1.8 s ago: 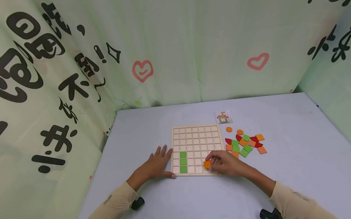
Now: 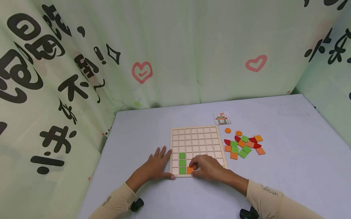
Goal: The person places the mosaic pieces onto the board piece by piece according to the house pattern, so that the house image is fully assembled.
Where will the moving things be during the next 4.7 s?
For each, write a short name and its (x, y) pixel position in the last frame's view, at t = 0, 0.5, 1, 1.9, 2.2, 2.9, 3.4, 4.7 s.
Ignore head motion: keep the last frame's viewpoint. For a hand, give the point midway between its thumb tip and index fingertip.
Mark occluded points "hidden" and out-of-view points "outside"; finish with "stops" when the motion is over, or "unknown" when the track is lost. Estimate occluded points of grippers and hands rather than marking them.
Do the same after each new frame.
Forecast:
right hand: (195, 169) (195, 169) (196, 170) (221, 162) (229, 160) (236, 159) (239, 157) (236, 156)

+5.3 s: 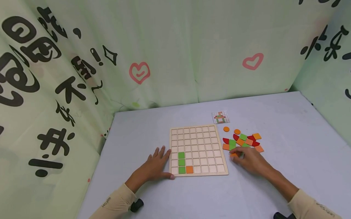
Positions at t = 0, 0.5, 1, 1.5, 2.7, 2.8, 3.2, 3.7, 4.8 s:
orange square tile: (233, 156) (224, 160) (217, 162) (209, 164) (200, 168) (199, 169) stops
right hand: (233, 155) (226, 159) (220, 162) (213, 164) (204, 168) stops

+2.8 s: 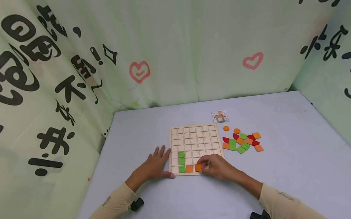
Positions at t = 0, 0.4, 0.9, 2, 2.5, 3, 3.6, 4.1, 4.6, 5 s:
right hand: (203, 167) (202, 167) (202, 167) (202, 167) (202, 167) (207, 166) (222, 157) (231, 154) (239, 149) (241, 148)

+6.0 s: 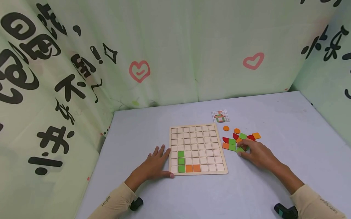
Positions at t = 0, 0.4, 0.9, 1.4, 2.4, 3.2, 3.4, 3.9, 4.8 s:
green square tile: (240, 150) (239, 149) (235, 150) (227, 152) (211, 164) (204, 168) stops
right hand: (240, 151) (240, 151) (238, 150) (230, 152) (215, 164) (210, 166) stops

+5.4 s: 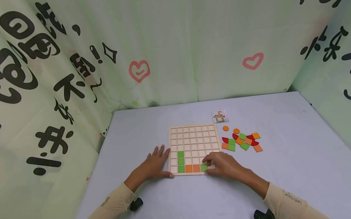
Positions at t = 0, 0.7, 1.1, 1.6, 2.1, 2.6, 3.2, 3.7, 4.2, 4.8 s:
green square tile: (232, 147) (232, 147) (232, 147) (231, 147) (232, 147) (232, 148) (225, 151) (220, 154) (213, 156) (207, 158)
right hand: (208, 166) (221, 153) (233, 146) (234, 147) (233, 148) (233, 148) (228, 150) (223, 154) (216, 155) (211, 157)

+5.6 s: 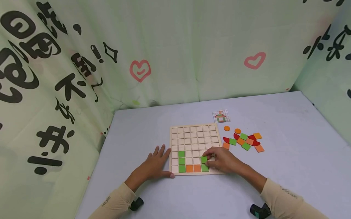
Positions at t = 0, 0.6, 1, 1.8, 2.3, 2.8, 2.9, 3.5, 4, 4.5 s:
right hand: (208, 160) (208, 158) (208, 158) (209, 159) (224, 146) (234, 141) stops

